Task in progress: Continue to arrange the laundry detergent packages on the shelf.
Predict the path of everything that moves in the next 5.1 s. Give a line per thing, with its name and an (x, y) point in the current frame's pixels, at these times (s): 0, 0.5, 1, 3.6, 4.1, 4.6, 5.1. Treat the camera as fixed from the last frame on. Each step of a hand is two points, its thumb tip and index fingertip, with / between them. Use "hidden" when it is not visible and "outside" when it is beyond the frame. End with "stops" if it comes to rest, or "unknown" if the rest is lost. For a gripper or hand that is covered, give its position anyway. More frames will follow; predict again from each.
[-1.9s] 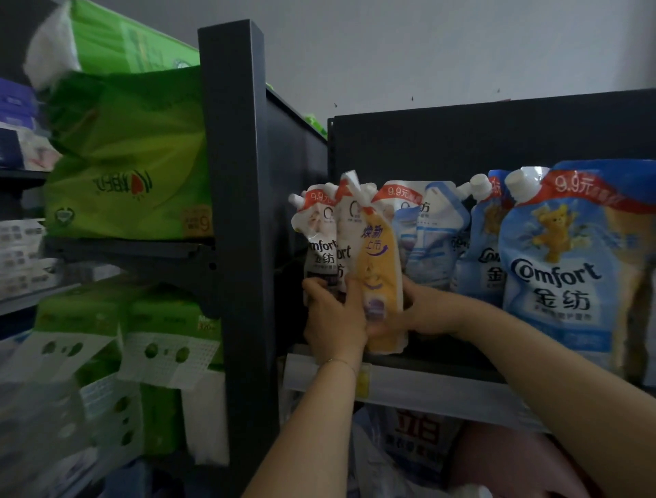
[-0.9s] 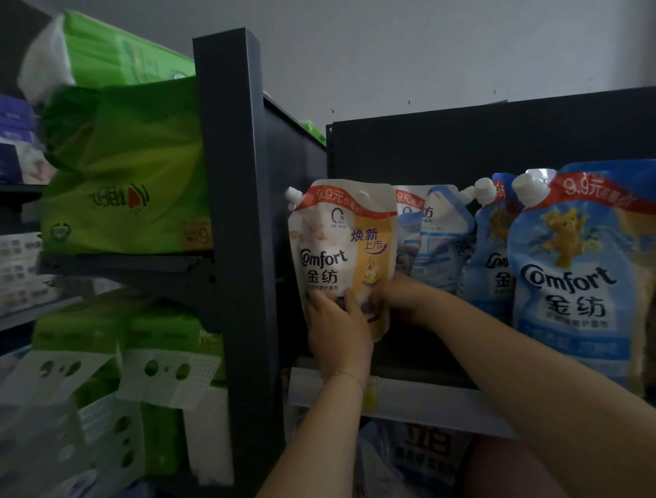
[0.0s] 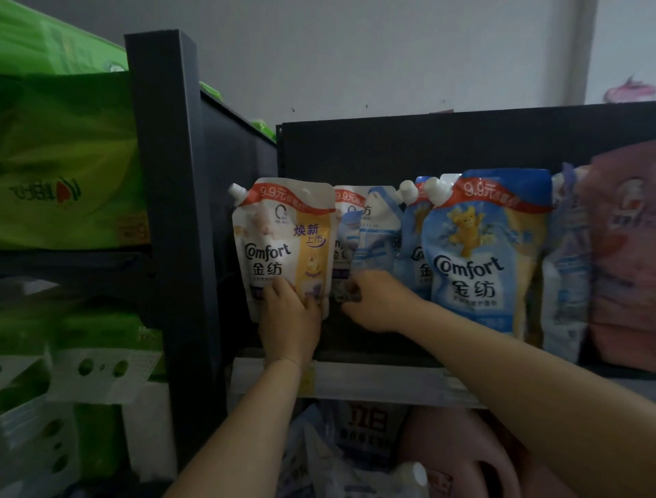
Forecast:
blue Comfort pouch: (566, 269) (566, 269) (566, 269) (488, 299) (409, 306) (321, 255) (291, 262)
left hand: (311, 287)/(293, 289) (382, 306)/(387, 302) (410, 310)/(404, 309) unknown
right hand: (340, 303)/(345, 297) (387, 310)/(380, 305) (416, 318)/(425, 321) (461, 319)/(472, 365) (409, 355)/(427, 392) (373, 303)/(381, 333) (367, 304)/(370, 314)

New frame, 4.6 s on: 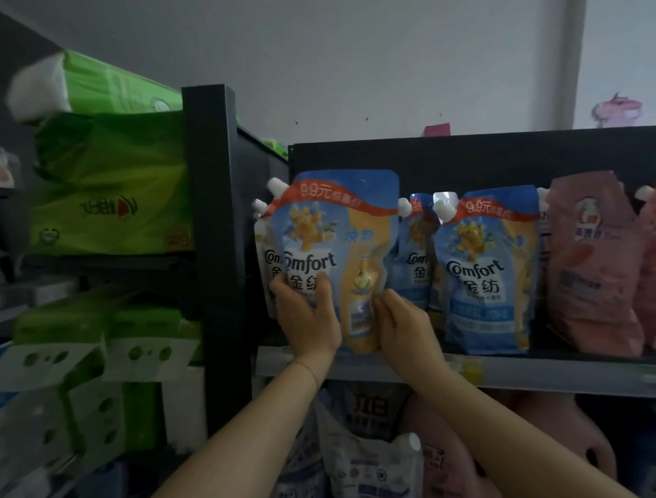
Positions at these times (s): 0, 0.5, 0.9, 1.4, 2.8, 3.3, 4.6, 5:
blue Comfort pouch: (333, 259) (306, 265) (305, 266) (305, 267) (406, 265) (418, 263) (410, 263) (438, 266)
blue Comfort pouch: (486, 269) (486, 269) (486, 269) (530, 278) (536, 277) stops
white and yellow Comfort pouch: (441, 241) (441, 241) (441, 241) (448, 258) (469, 258) (395, 272) (297, 263) (302, 262)
left hand: (323, 270)/(297, 271) (288, 271)/(269, 276) (287, 275)/(267, 280) (290, 274)/(268, 278) (400, 274)/(400, 291) (361, 259)/(373, 279) (276, 265)/(268, 281) (278, 263)/(274, 279)
right hand: (375, 298)/(381, 321) (369, 301)/(372, 309) (416, 304)/(435, 314) (427, 299)/(461, 324) (429, 290)/(436, 319) (356, 296)/(366, 330) (326, 272)/(335, 250) unknown

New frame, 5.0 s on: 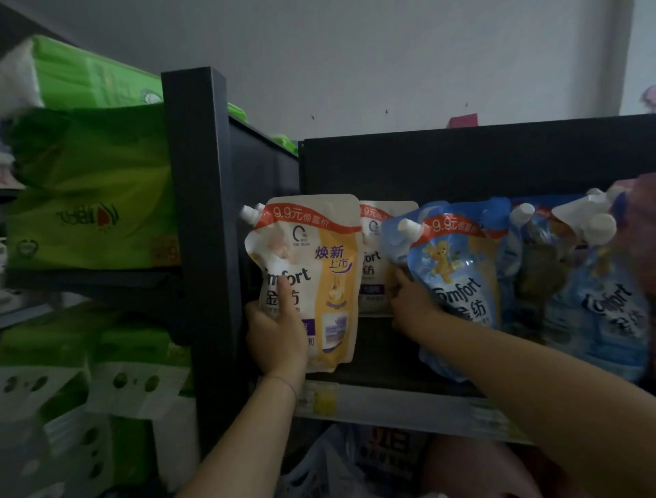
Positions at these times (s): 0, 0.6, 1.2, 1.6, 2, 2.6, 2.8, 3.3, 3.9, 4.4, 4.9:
blue Comfort pouch: (472, 282) (530, 291) (521, 292) stops
white and yellow Comfort pouch: (308, 281) (383, 274) (402, 274) (390, 271) (383, 261) (384, 265) stops
blue Comfort pouch: hidden (462, 258) (456, 277) stops
left hand: (281, 279)/(278, 297) (358, 268)/(340, 278) (386, 273)/(353, 256) (382, 342)/(381, 275) (369, 300)/(374, 259) (351, 328)/(326, 259) (323, 317)/(317, 257) (302, 316)/(304, 260) (317, 322)/(259, 291) (320, 330)/(272, 300) (315, 317)/(298, 298)

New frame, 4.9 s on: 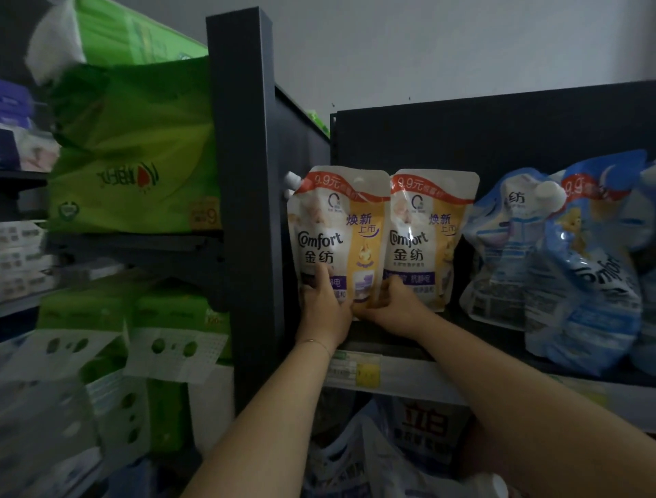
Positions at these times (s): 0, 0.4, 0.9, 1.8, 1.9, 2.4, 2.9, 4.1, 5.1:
blue Comfort pouch: (589, 267) (589, 267) (579, 255) (411, 251) (386, 254) (381, 252) stops
blue Comfort pouch: (502, 252) (502, 252) (502, 252) (502, 252) (502, 252) (502, 252) (516, 241) (507, 252) (524, 248)
blue Comfort pouch: hidden hidden hidden (628, 244) (628, 244) (628, 244) (628, 244) (642, 241) outside
left hand: (351, 291)/(334, 271) (355, 290)/(347, 285) (596, 342)/(535, 307) (441, 282)/(404, 254) (421, 283)/(361, 251) (448, 318)/(454, 300) (539, 308)/(489, 268) (524, 303)/(474, 258) (572, 318)/(470, 269)
right hand: (349, 311)/(375, 286) (405, 305)/(415, 307) (595, 330)/(626, 336) (438, 351)/(443, 277) (418, 353)/(418, 283) (517, 328)/(510, 324) (523, 305)/(540, 262) (601, 315)/(606, 277) (555, 297)/(552, 296)

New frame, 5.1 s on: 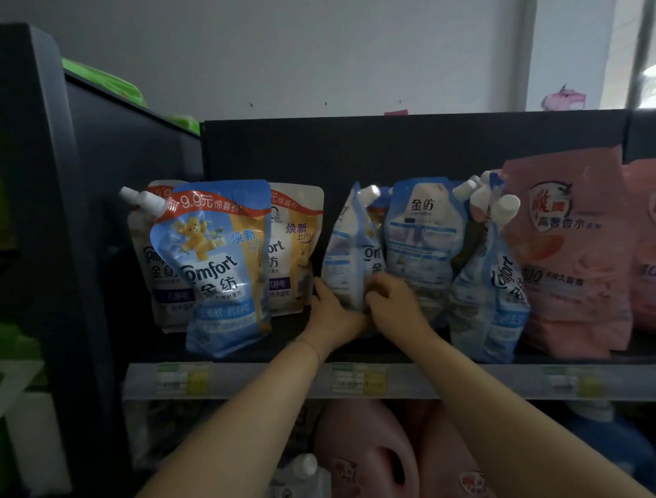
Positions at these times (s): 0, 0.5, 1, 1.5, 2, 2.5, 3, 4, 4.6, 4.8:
blue Comfort pouch: (351, 255) (350, 264) (338, 263) (354, 266) (350, 262) (356, 256) (357, 253) stops
left hand: (382, 311)/(318, 274) (360, 308)/(332, 286) (364, 293)/(326, 272) (347, 297)/(333, 283) (356, 293)/(308, 284) (334, 296)/(339, 288) (343, 306)/(345, 300) (354, 316)/(342, 291) (358, 316)/(347, 280) (353, 319)/(344, 280)
right hand: (368, 295)/(360, 295) (384, 286)/(382, 283) (379, 283)/(372, 288) (347, 296)/(357, 276) (351, 287)/(372, 275) (346, 319)/(348, 318) (354, 310)/(357, 301) (378, 304)/(392, 277) (372, 292)/(379, 300) (357, 289)/(356, 286)

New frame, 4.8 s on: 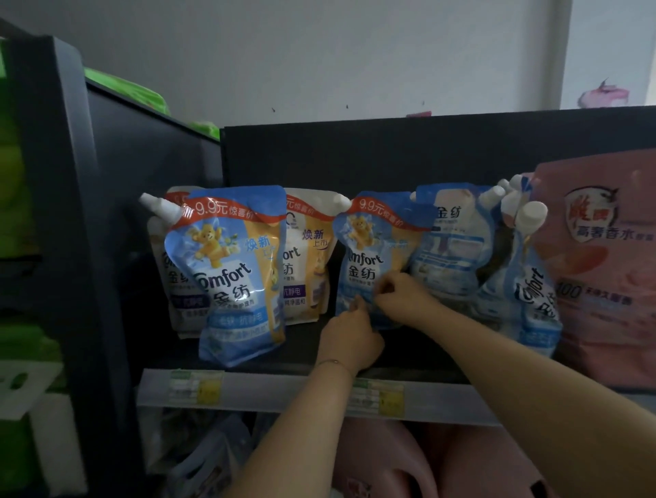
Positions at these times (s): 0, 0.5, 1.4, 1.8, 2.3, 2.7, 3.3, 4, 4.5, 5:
blue Comfort pouch: (231, 274) (231, 274) (260, 273) (355, 269) stops
blue Comfort pouch: (523, 290) (523, 290) (523, 290) (523, 290) (523, 290) (523, 290) (557, 286) (577, 289) (552, 304) (559, 317)
blue Comfort pouch: (453, 249) (453, 249) (453, 249) (453, 249) (453, 249) (460, 257) (454, 255) (464, 274) (444, 276) (397, 268)
left hand: (369, 330)/(360, 289) (326, 294)/(322, 285) (273, 314)/(247, 282) (360, 314)/(353, 283) (365, 303)/(346, 292) (431, 313)/(420, 292) (473, 306)/(422, 277) (464, 323)/(441, 277) (451, 320)/(426, 285) (367, 308)/(368, 285)
right hand: (374, 299)/(373, 296) (340, 299)/(346, 306) (267, 323)/(300, 270) (356, 317)/(384, 283) (382, 335)/(387, 333) (438, 319)/(438, 331) (469, 311)/(481, 287) (480, 311)/(484, 290) (440, 328)/(449, 288) (383, 308)/(412, 292)

